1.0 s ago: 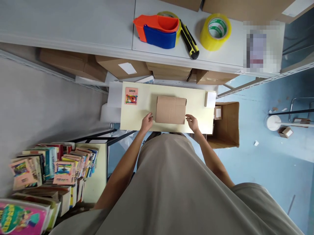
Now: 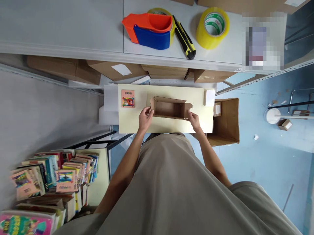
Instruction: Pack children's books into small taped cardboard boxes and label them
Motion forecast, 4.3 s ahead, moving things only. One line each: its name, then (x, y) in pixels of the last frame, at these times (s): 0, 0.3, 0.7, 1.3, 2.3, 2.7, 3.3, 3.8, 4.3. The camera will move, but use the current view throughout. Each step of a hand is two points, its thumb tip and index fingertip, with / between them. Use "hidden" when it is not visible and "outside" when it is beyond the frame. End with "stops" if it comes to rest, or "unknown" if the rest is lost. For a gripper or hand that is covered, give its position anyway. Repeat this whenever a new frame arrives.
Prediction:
small brown cardboard box: (170, 108) (171, 107) (172, 109) (177, 112) stops
small pink children's book: (128, 99) (128, 99) (128, 99) (128, 99) (132, 99) (130, 99) (150, 113) (180, 114) (178, 110)
white translucent foam wrap: (111, 97) (111, 97) (111, 97) (112, 99) (133, 101) (130, 99) (150, 113) (179, 114) (178, 110)
left hand: (153, 109)/(152, 109) (153, 107)/(151, 106) (127, 102)/(128, 103) (108, 100)/(107, 102) unknown
right hand: (188, 109)/(188, 117) (189, 108)/(192, 117) (171, 106)/(171, 106) (144, 101)/(147, 103) (135, 103)/(134, 103) (131, 108)/(133, 108) (164, 121)/(157, 117) (195, 119)/(188, 115) (196, 113)/(190, 111)

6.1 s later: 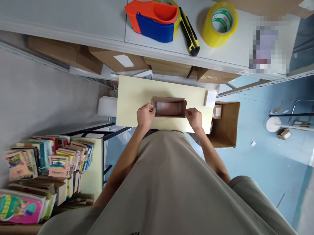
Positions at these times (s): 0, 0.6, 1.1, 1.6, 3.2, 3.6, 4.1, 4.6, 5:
small brown cardboard box: (169, 107) (161, 108) (161, 109) (161, 108) (161, 112) (161, 109) stops
left hand: (154, 109)/(154, 108) (159, 118)/(156, 110) (156, 119)/(154, 118) (149, 106)/(148, 104) (150, 111)/(149, 108) (149, 111)/(149, 104) (150, 114)/(150, 111) (150, 111)/(153, 107) (150, 111)/(153, 108)
right hand: (187, 112)/(184, 112) (168, 120)/(173, 109) (173, 109)/(177, 110) (175, 110)/(177, 110) (174, 115)/(175, 119) (175, 111)/(176, 114) (173, 117)/(175, 119) (174, 115)/(173, 112) (175, 112)/(173, 112)

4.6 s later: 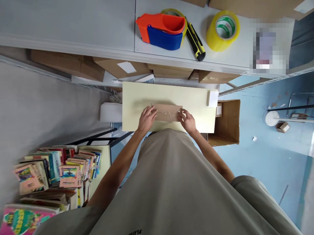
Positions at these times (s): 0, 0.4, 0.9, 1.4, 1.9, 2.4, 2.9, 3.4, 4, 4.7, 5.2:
orange and blue tape dispenser: (162, 30) (162, 30) (162, 30) (161, 32) (164, 100) (157, 117) (152, 126) (149, 128) (149, 126) (151, 116) (154, 117)
left hand: (156, 115)/(159, 111) (156, 114)/(159, 111) (156, 103)/(158, 100) (156, 44)/(160, 45) (159, 114)/(158, 111) (141, 119)/(145, 113) (140, 118)/(145, 119) (144, 119)/(146, 121) (144, 119)/(145, 121) (147, 108)/(147, 114) unknown
right hand: (180, 116)/(178, 114) (180, 114)/(178, 114) (181, 103)/(179, 100) (164, 45)/(165, 29) (160, 110)/(164, 104) (155, 126)/(160, 119) (153, 135)/(160, 129) (147, 131)/(160, 131) (147, 128)/(160, 129) (149, 119)/(167, 124) (154, 119)/(165, 123)

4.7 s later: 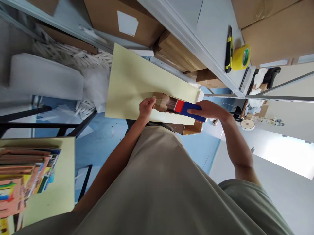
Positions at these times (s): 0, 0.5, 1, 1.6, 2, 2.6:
small brown cardboard box: (165, 103) (165, 103) (165, 103) (166, 103) (167, 110) (163, 106)
orange and blue tape dispenser: (189, 110) (182, 109) (181, 110) (180, 111) (180, 112) (181, 110)
right hand: (184, 112)/(197, 118) (178, 111)/(188, 116) (176, 111)/(186, 116) (176, 111)/(187, 116) (176, 114)/(187, 116) (177, 111)/(187, 117)

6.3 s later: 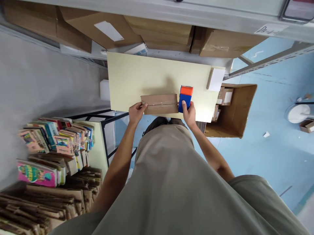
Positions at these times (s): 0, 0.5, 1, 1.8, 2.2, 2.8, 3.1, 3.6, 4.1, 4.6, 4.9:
small brown cardboard box: (159, 104) (158, 96) (152, 96) (152, 96) (152, 96) (152, 96) (152, 96) (152, 96) (152, 96) (152, 96) (152, 91)
orange and blue tape dispenser: (185, 99) hidden hidden (174, 133) (175, 133) (174, 137) (178, 138) (190, 118) (189, 109) (186, 105) (189, 106)
left hand: (147, 102)/(145, 106) (146, 106)/(145, 105) (149, 114)/(147, 107) (164, 139)/(165, 135) (165, 141)/(166, 135) (164, 139)/(164, 135) (166, 134)/(166, 134) (164, 117)/(162, 113) (163, 106)/(162, 108) (156, 100)/(152, 99) (161, 91)/(160, 93)

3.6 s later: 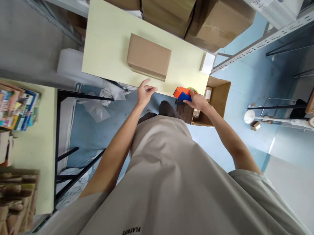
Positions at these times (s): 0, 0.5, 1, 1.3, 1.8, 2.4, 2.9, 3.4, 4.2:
small brown cardboard box: (149, 57) (149, 57) (149, 57) (150, 50) (145, 49) (147, 51) (141, 52) (140, 56) (138, 64)
orange and blue tape dispenser: (184, 94) (182, 87) (180, 83) (183, 83) (170, 85) (180, 62) (177, 71) (173, 80) (170, 76)
left hand: (159, 87)/(155, 84) (156, 79)/(155, 81) (149, 71)/(143, 71) (156, 61)/(153, 67) (150, 66)/(145, 70) (152, 70)/(145, 69) (152, 54)/(131, 43) (158, 61)/(137, 42) (155, 81)/(152, 61)
right hand: (183, 100)/(189, 94) (179, 92)/(185, 87) (178, 88)/(182, 84) (181, 88)/(184, 86) (171, 90)/(171, 88) (181, 68)/(180, 63) unknown

